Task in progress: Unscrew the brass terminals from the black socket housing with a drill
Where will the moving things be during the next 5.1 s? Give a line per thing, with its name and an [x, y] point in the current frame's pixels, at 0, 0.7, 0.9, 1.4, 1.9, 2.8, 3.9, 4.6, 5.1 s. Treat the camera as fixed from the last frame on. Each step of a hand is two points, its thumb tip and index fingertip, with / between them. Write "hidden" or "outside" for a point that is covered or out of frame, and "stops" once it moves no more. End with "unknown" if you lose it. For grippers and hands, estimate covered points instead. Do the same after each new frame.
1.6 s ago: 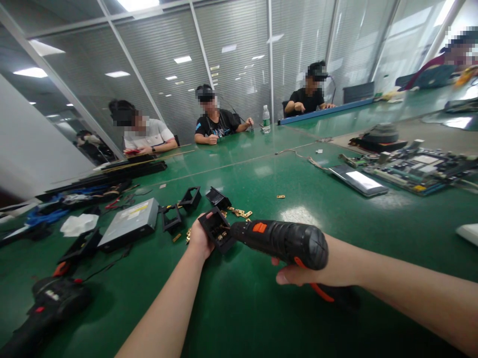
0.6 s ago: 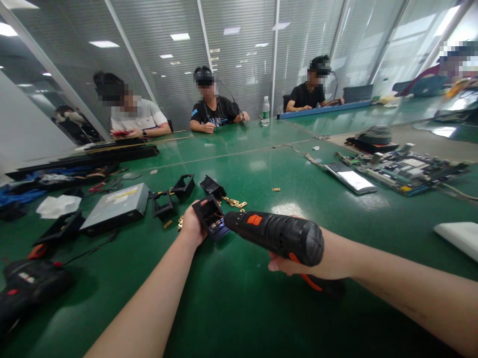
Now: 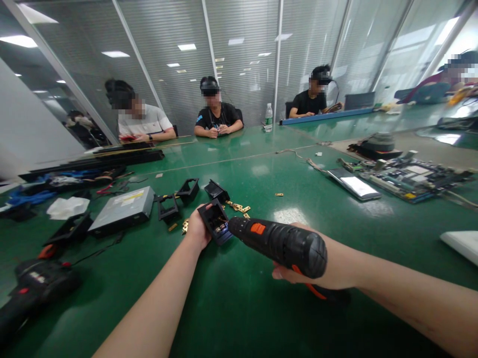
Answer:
right hand: [279, 278]/[281, 270] [276, 282]/[275, 269] [276, 283]/[275, 268] [276, 282]/[275, 265] [276, 282]/[277, 266] [276, 282]/[275, 265] [279, 282]/[275, 266] [277, 285]/[275, 268] [279, 282]/[272, 264]

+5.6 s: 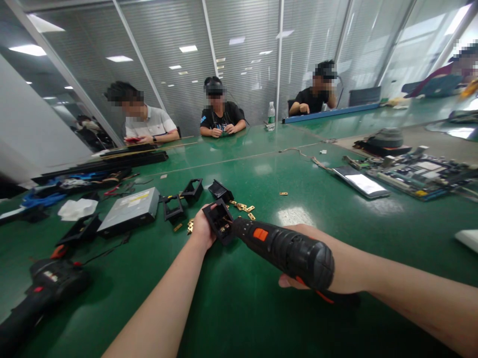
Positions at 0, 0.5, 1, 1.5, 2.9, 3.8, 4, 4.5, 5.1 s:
black and orange cordless drill: [286, 251] [287, 250] [285, 256] [282, 262] [287, 248] [285, 248] [285, 249] [285, 251] [282, 256]
right hand: [284, 286]/[278, 264] [283, 283]/[278, 263] [290, 294]/[284, 280] [296, 302]/[276, 269] [297, 297]/[291, 277] [287, 294]/[274, 266] [296, 308]/[277, 267] [287, 301]/[282, 272] [298, 303]/[272, 265]

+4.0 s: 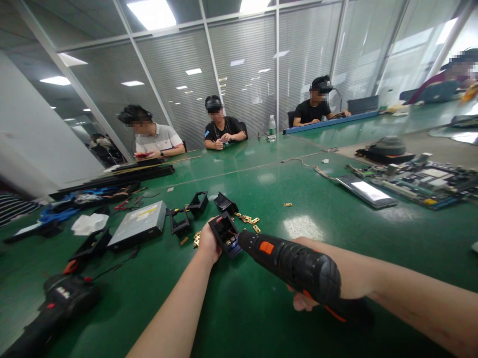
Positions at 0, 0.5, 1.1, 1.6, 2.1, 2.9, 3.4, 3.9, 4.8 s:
black and orange cordless drill: [292, 264] [292, 265] [290, 271] [286, 281] [290, 265] [292, 263] [292, 261] stops
right hand: [306, 327]/[285, 283] [297, 319]/[291, 287] [309, 322]/[280, 280] [313, 326]/[274, 281] [306, 313]/[277, 269] [313, 318]/[284, 275] [311, 315]/[287, 276] unknown

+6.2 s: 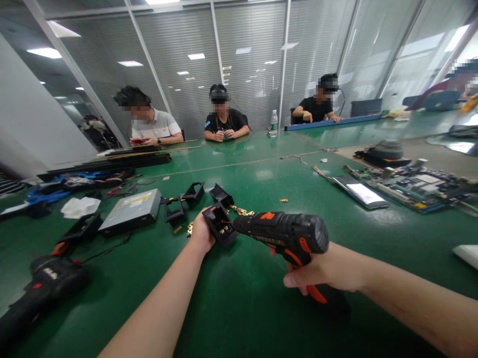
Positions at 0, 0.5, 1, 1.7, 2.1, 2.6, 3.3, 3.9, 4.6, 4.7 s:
black and orange cordless drill: [285, 233] [281, 245] [282, 245] [283, 242] [281, 245] [284, 241] [286, 239] [286, 237] [284, 231] [282, 233]
right hand: [288, 286]/[273, 256] [274, 298]/[277, 285] [278, 301]/[269, 274] [284, 297]/[273, 278] [289, 308]/[257, 270] [295, 306]/[285, 284] [299, 300]/[281, 281] [299, 295]/[277, 278] [289, 269]/[273, 242] [289, 270]/[279, 226]

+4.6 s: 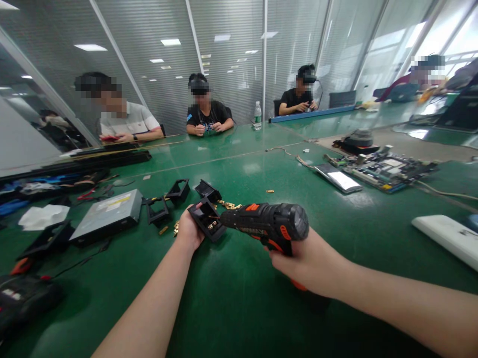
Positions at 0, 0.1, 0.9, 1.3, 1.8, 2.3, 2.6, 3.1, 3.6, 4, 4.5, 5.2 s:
black and orange cordless drill: [269, 222] [267, 224] [264, 230] [265, 230] [265, 230] [269, 224] [267, 227] [264, 235] [264, 235] [264, 234] [262, 240] [261, 241]
right hand: [275, 256]/[259, 233] [275, 257]/[264, 217] [279, 262]/[259, 241] [277, 259]/[258, 236] [278, 258]/[315, 216] [276, 254]/[294, 193] [272, 261]/[260, 211] [273, 268]/[243, 230] unknown

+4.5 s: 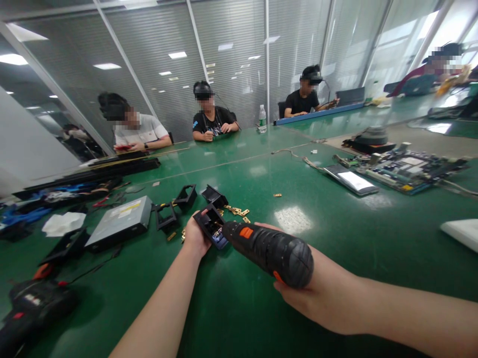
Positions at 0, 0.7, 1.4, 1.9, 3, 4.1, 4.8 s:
right hand: [286, 283]/[250, 227] [285, 283]/[250, 230] [279, 275]/[252, 233] [279, 277]/[250, 241] [281, 278]/[250, 253] [282, 278]/[250, 261] [281, 279]/[249, 262]

